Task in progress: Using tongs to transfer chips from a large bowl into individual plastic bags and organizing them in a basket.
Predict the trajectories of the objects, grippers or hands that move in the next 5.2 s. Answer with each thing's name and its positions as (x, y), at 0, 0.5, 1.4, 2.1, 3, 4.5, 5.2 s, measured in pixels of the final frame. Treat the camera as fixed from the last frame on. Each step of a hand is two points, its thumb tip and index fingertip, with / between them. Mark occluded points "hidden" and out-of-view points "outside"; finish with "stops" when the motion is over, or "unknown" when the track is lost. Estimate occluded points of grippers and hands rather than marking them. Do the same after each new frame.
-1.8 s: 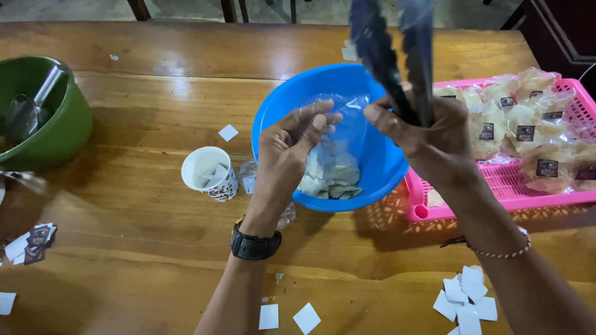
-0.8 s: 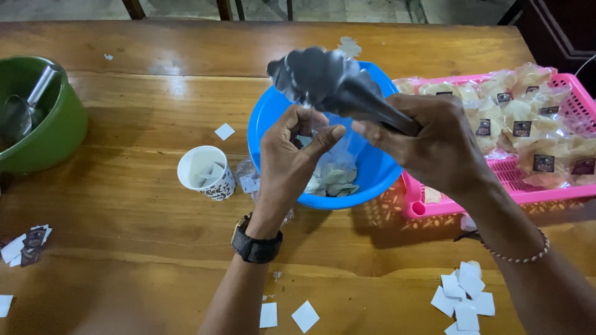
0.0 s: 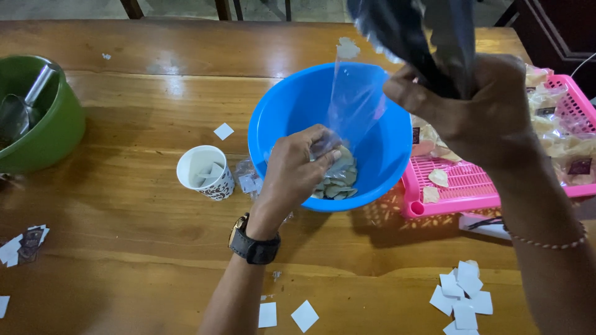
metal tongs: (433, 47) (403, 65) (431, 92) (377, 119) (380, 134) (510, 42) (463, 77)
clear plastic bag: (352, 107) (352, 116) (300, 82) (308, 90) (313, 87) (341, 98) (338, 96)
left hand: (341, 153)/(339, 152) (339, 152)/(339, 153) (315, 125)/(315, 121) (315, 126)/(316, 129) (315, 128)/(316, 130) (323, 139)/(324, 137) (326, 142)/(318, 146)
right hand: (390, 84)/(397, 85) (396, 112)/(418, 118) (456, 121)/(468, 127) (390, 133)/(367, 107) (384, 145)/(374, 124) (520, 75)/(527, 41) (463, 95)/(479, 79)

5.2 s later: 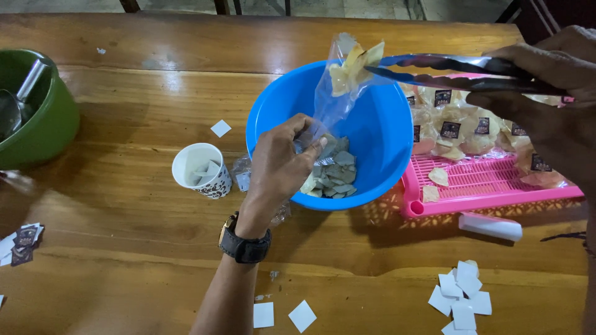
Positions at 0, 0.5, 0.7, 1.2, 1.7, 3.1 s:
metal tongs: (466, 74) (449, 75) (448, 58) (444, 38) (385, 31) (423, 141)
clear plastic bag: (337, 93) (331, 94) (331, 93) (338, 91) (332, 99) (302, 73)
left hand: (325, 141)/(316, 144) (326, 139)/(321, 140) (327, 140)/(328, 115) (330, 141)/(328, 123) (334, 146)/(331, 120) (314, 126)/(315, 120)
right hand: (465, 94)/(482, 77) (449, 106)/(461, 72) (447, 97)/(458, 73) (388, 74)/(403, 38) (359, 50)/(375, 49) (425, 171)/(433, 124)

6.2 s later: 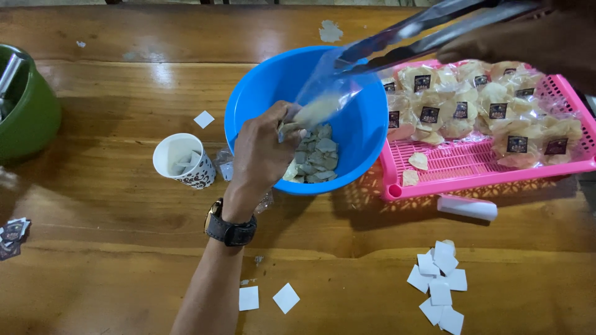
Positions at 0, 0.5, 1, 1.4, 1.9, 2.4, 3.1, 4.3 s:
metal tongs: hidden hidden (428, 104) (349, 125) (338, 124) (343, 128) (343, 126) (344, 121)
clear plastic bag: (324, 95) (309, 77) (292, 77) (298, 82) (296, 83) (300, 83) stops

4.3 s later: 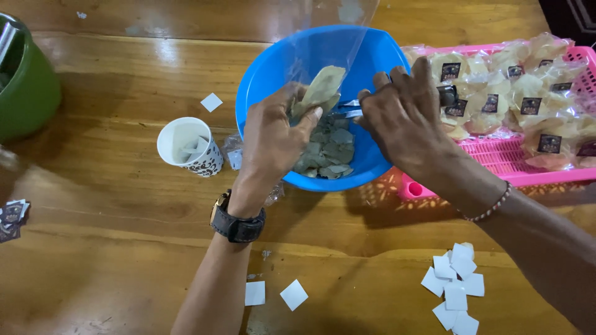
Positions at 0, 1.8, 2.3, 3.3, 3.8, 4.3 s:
metal tongs: (363, 107) (488, 11) outside (437, 1) (461, 79) (389, 143)
clear plastic bag: (326, 61) (337, 64) (331, 53) (328, 66) (313, 53) (306, 55)
left hand: (318, 109)/(318, 99) (323, 119)/(323, 104) (329, 122)/(322, 89) (329, 120)/(315, 95) (321, 100)/(310, 77) (317, 99)/(312, 90)
right hand: (352, 113)/(372, 103) (495, 46)/(480, 13) (464, 29)/(475, 18) (354, 6)/(376, 13) (498, 102)/(491, 97) (400, 156)/(381, 124)

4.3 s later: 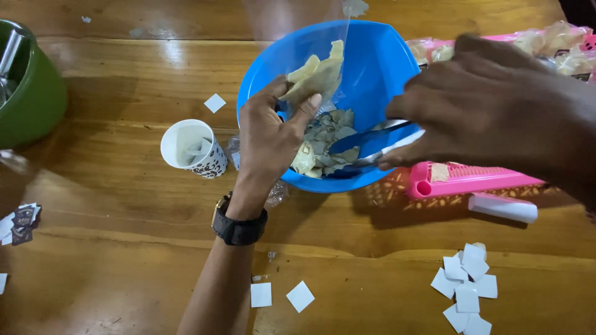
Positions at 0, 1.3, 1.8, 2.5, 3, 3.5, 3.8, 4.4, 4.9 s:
metal tongs: (396, 141) (378, 104) (400, 97) (389, 103) (447, 80) outside outside outside (454, 16)
clear plastic bag: (307, 51) (315, 51) (321, 51) (337, 55) (348, 53) (349, 53) (360, 57) (344, 52) (341, 64)
left hand: (320, 96)/(315, 88) (321, 98)/(314, 78) (323, 99)/(314, 78) (327, 108)/(300, 76) (331, 112)/(316, 83) (333, 115)/(322, 88) (329, 114)/(315, 89) (327, 114)/(319, 98) (330, 116)/(309, 86)
right hand: (407, 154)/(388, 122) (383, 145)/(378, 92) (387, 125)/(415, 89) (390, 129)/(395, 93) (459, 94)/(483, 109) (570, 17)/outside (571, 9)/outside (555, 19)/outside (480, 44)/(480, 32)

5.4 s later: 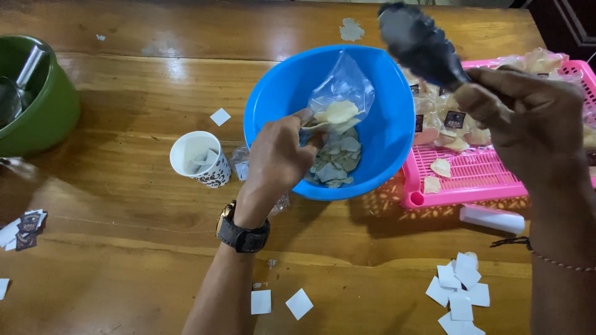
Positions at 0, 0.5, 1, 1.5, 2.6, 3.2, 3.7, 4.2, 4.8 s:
metal tongs: (436, 61) (458, 46) (512, 45) (396, 102) (364, 115) (359, 103) (356, 104) (422, 101) hidden
clear plastic bag: (340, 98) (360, 99) (342, 74) (298, 65) (321, 69) (322, 70) (318, 69) (323, 65) (346, 71)
left hand: (325, 138)/(306, 109) (312, 149)/(323, 128) (329, 124)/(328, 114) (306, 104)/(297, 101) (317, 112)/(312, 109) (317, 112)/(310, 113) (314, 108)/(311, 105) (315, 113)/(310, 109) (316, 115)/(306, 101)
right hand: (458, 88)/(459, 75) (423, 82)/(417, 88) (495, 30)/(453, 51) (403, 122)/(422, 126) (358, 128)/(364, 99) (376, 109)/(351, 99) (358, 101)/(351, 98) (415, 112)/(422, 99) unknown

